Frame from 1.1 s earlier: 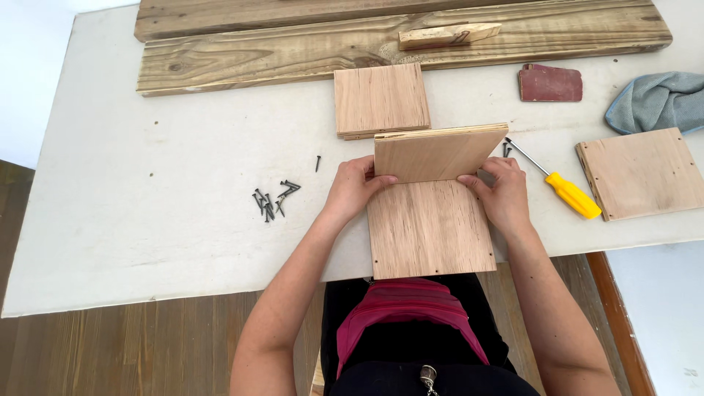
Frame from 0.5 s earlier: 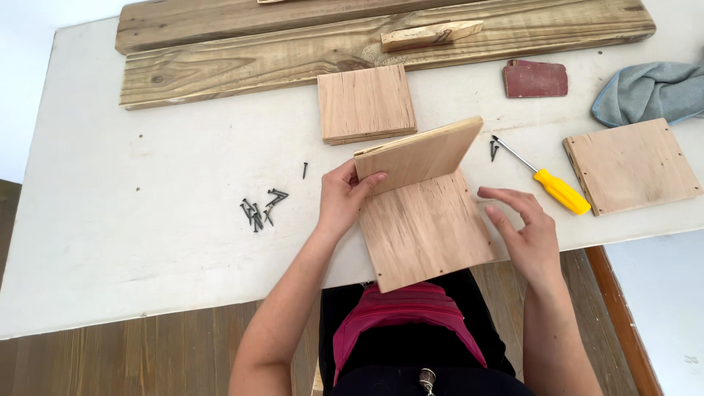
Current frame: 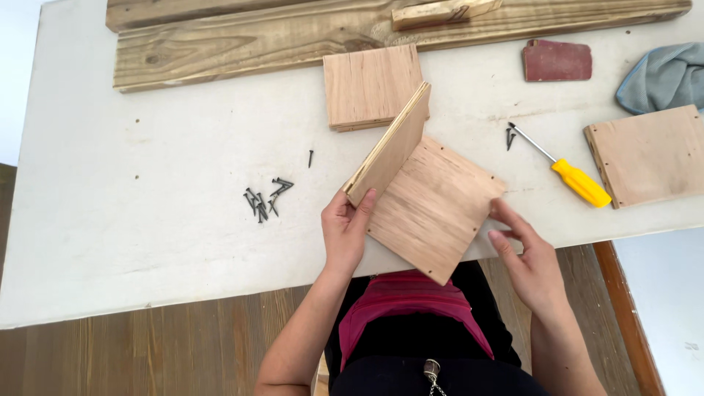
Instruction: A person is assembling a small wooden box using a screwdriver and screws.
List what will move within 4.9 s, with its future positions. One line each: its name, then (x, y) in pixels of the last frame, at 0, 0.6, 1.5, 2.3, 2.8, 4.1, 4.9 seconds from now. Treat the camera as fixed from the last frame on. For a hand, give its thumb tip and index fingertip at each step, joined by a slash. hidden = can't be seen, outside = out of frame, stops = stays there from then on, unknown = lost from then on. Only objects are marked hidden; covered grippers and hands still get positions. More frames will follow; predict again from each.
square plywood panel: (372, 85) (372, 85) (372, 85) (376, 74) (394, 47) (330, 41) (330, 91)
square plywood panel with drilled holes: hidden hidden hidden (386, 114) (386, 114) (397, 69) (503, 108)
left hand: (373, 193)/(368, 172) (387, 225)/(403, 193) (349, 231)/(341, 176) (333, 92)/(323, 76) (354, 91)/(342, 59) (300, 72)/(307, 75) (305, 95)/(275, 89)
right hand: (492, 230)/(499, 200) (492, 186)/(492, 160) (559, 170)/(559, 146) (423, 70)/(430, 63) (434, 78)/(442, 47) (430, 50)/(428, 56) (545, 111)/(530, 121)

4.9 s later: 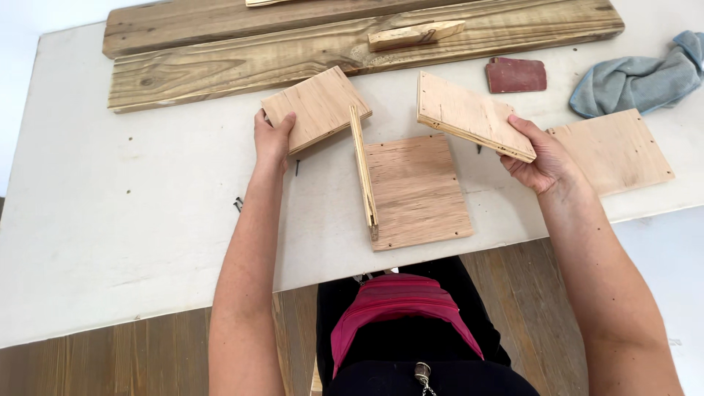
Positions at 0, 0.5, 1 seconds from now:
square plywood panel with drilled holes: (473, 116) (481, 138) (502, 161)
left hand: (293, 112)/(264, 108) (303, 125)/(260, 113) (310, 123)/(293, 97)
right hand: (510, 116)/(498, 125) (504, 159)/(511, 146) (523, 178)/(527, 175)

